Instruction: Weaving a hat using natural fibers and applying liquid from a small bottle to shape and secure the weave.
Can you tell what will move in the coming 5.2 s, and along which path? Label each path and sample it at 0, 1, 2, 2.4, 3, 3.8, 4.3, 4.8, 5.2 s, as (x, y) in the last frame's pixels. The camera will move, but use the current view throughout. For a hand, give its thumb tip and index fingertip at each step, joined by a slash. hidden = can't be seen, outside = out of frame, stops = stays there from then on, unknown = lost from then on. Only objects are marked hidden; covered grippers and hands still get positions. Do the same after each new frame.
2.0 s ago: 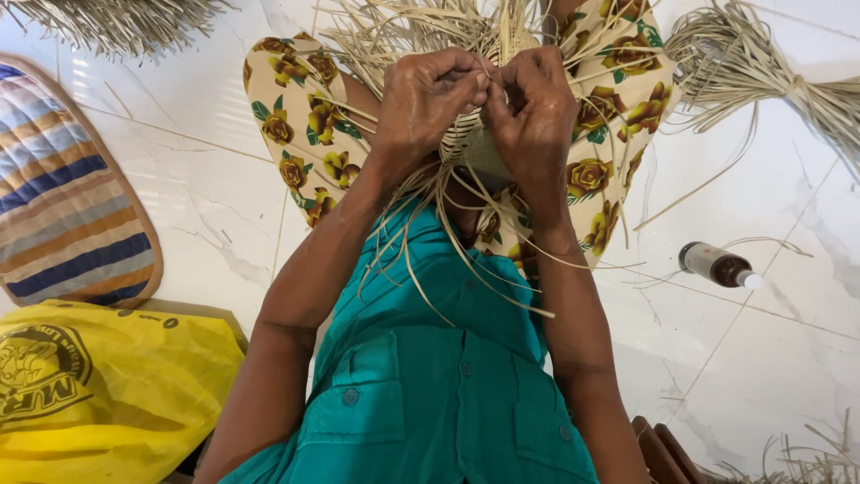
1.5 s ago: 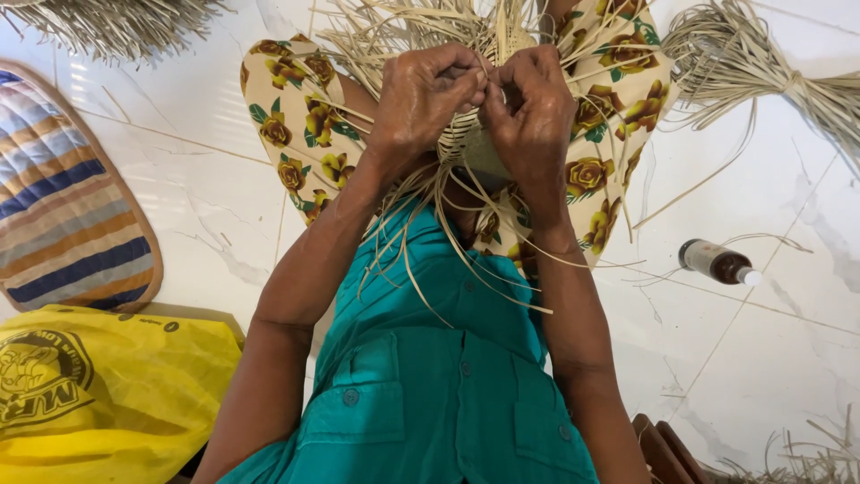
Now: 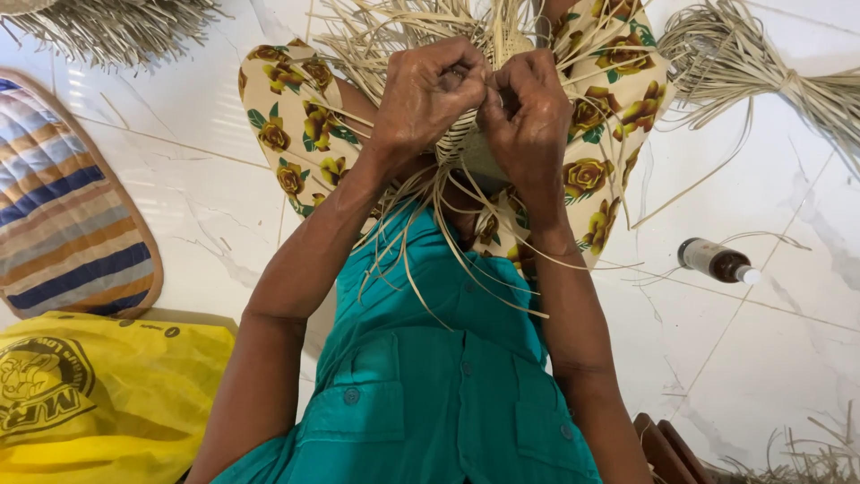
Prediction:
partly woven straw hat: (473, 114) (487, 114) (485, 114) (487, 114) (486, 111) (488, 107) (486, 106) (491, 107) (494, 109)
left hand: (478, 78)/(482, 84) (484, 76)/(486, 69) (489, 64)/(489, 56) (489, 77)/(491, 74) (489, 79)/(491, 81) (475, 2)/(474, 5) outside outside (488, 49)/(513, 53)
right hand: (481, 89)/(490, 97) (486, 84)/(494, 85) (491, 85)/(495, 74) (489, 95)/(498, 96) (494, 89)/(496, 90) (488, 95)/(489, 99) (489, 94)/(491, 95) (491, 80)/(493, 91) (492, 91)/(492, 85)

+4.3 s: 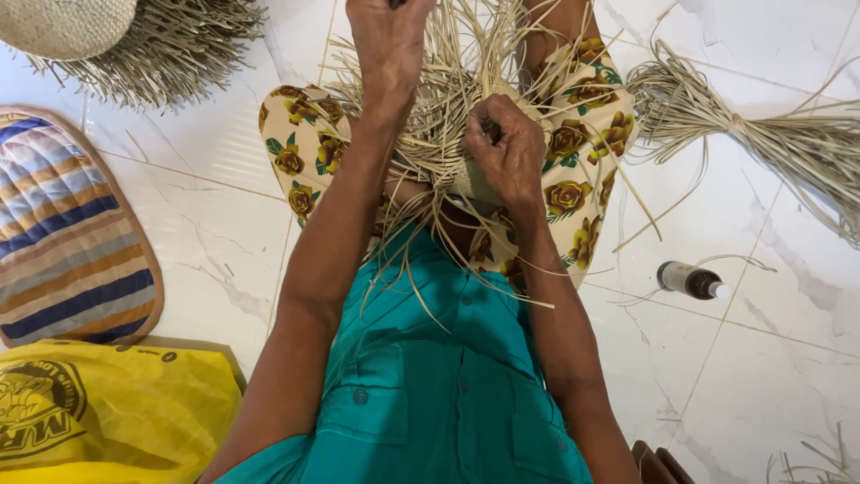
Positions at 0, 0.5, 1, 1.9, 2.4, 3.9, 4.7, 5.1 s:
partly woven straw hat: (466, 140) (469, 141) (472, 144) (476, 142) (482, 141) (478, 144) (492, 146) (494, 142)
left hand: outside/(417, 11) (475, 14)/(455, 5) (465, 97)/(487, 99) outside/(399, 16) outside/(330, 11) (356, 23)/(363, 32) (519, 97)/(520, 98) (513, 107)/(507, 105)
right hand: (468, 130)/(470, 131) (469, 120)/(471, 129) (470, 128)/(471, 123) (475, 133)/(475, 134) (482, 125)/(484, 125) (479, 120)/(473, 126) (537, 86)/(541, 89) (541, 84)/(542, 77)

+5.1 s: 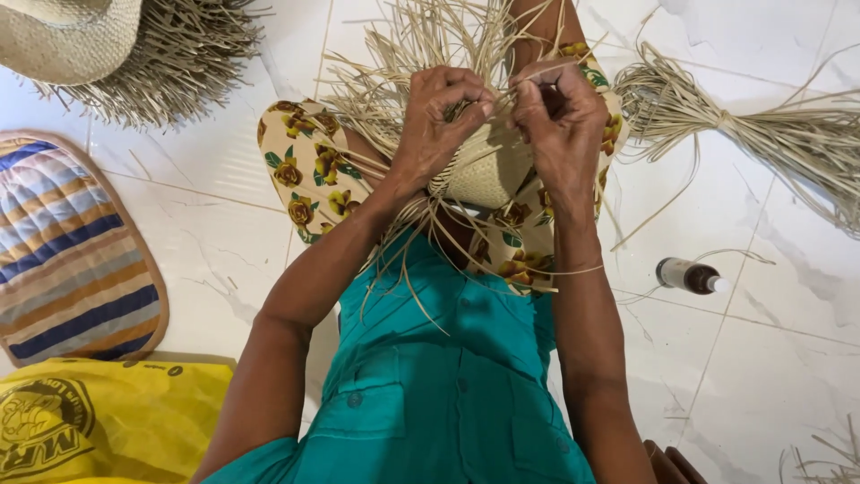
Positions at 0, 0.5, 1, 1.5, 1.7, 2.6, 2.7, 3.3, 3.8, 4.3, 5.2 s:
partly woven straw hat: (476, 145) (471, 146) (476, 147) (475, 148) (474, 146) (470, 144) (468, 146) (463, 148) (454, 151) stops
left hand: (492, 111)/(487, 110) (485, 119)/(477, 116) (477, 129)/(470, 130) (491, 108)/(480, 106) (475, 130)/(467, 133) (481, 110)/(471, 121) (477, 119)/(466, 124) (467, 119)/(457, 124) (455, 109)/(443, 121) (435, 117)/(438, 114) (422, 58)/(416, 66)
right hand: (515, 87)/(515, 80) (510, 73)/(510, 70) (505, 81)/(503, 82) (507, 74)/(507, 69) (504, 73)/(504, 68) (495, 70)/(494, 68) (496, 62)/(493, 64) (486, 115)/(482, 98) (465, 134)/(465, 124) (460, 144)/(460, 127) (459, 146)/(465, 130)

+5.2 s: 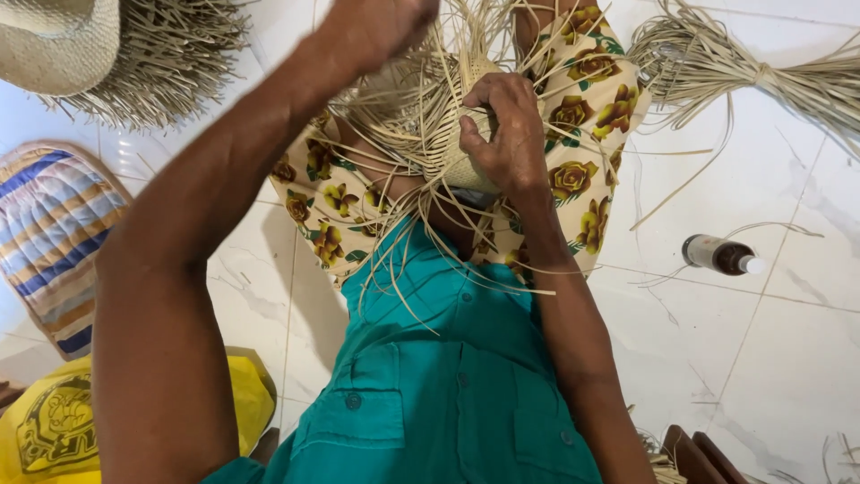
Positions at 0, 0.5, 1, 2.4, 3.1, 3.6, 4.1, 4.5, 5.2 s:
partly woven straw hat: (460, 128) (458, 136) (458, 136) (462, 145) (468, 137) stops
right hand: (466, 129)/(471, 110) (481, 116)/(476, 107) (514, 74)/(503, 53) (458, 109)/(479, 104) (542, 102)/(538, 97) (479, 102)/(466, 97) (520, 97)/(515, 93) (486, 92)/(478, 100) (522, 84)/(513, 84)

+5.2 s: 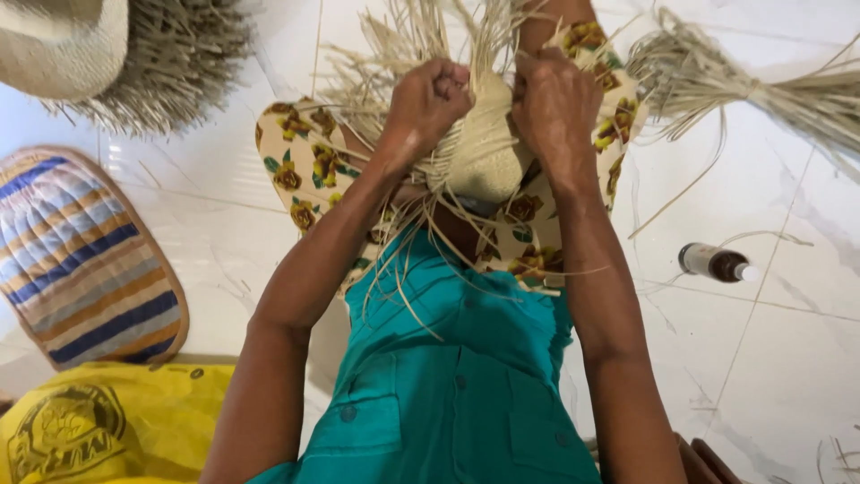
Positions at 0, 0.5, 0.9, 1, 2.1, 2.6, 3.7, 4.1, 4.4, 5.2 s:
left hand: (469, 100)/(467, 84) (470, 97)/(468, 100) (468, 96)/(469, 101) (468, 96)/(468, 101) (465, 94)/(465, 97) (467, 99)/(463, 99) (468, 93)/(467, 90) (468, 89)/(468, 73) (471, 89)/(471, 94) (468, 85)/(472, 75)
right hand: (528, 85)/(520, 85) (497, 95)/(467, 82) (486, 89)/(472, 68) (475, 91)/(476, 77) (510, 94)/(483, 91) (495, 85)/(491, 89) (491, 80)/(492, 82) (523, 88)/(512, 84) (505, 76)/(489, 69) (511, 77)/(497, 74)

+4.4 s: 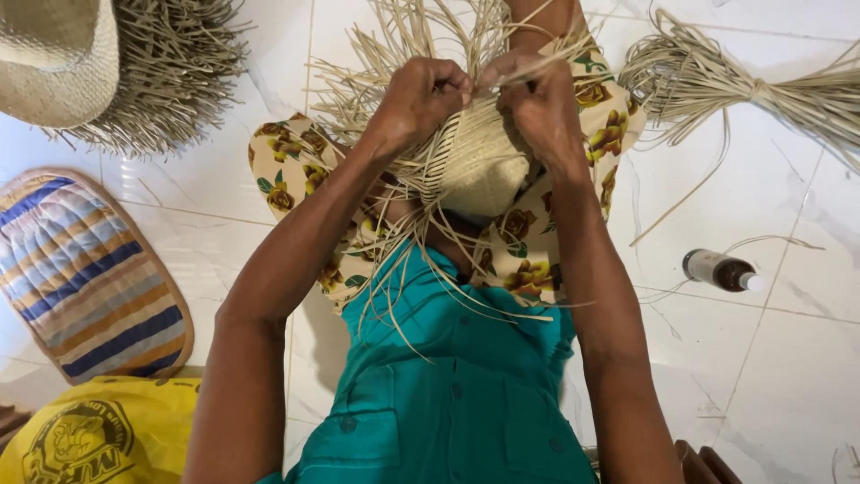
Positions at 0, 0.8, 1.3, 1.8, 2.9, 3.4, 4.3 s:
partly woven straw hat: (472, 151) (470, 150) (475, 151) (475, 151) (484, 151) (493, 152) (511, 135)
left hand: (468, 99)/(468, 104) (465, 95)/(468, 85) (472, 93)/(470, 97) (464, 84)/(465, 93) (487, 86)/(479, 94) (505, 96)/(510, 59) outside/(641, 438)
right hand: (501, 85)/(485, 79) (507, 86)/(494, 83) (525, 83)/(495, 78) (491, 81)/(493, 92) (497, 80)/(507, 87) (513, 94)/(506, 88) (563, 68)/(553, 63)

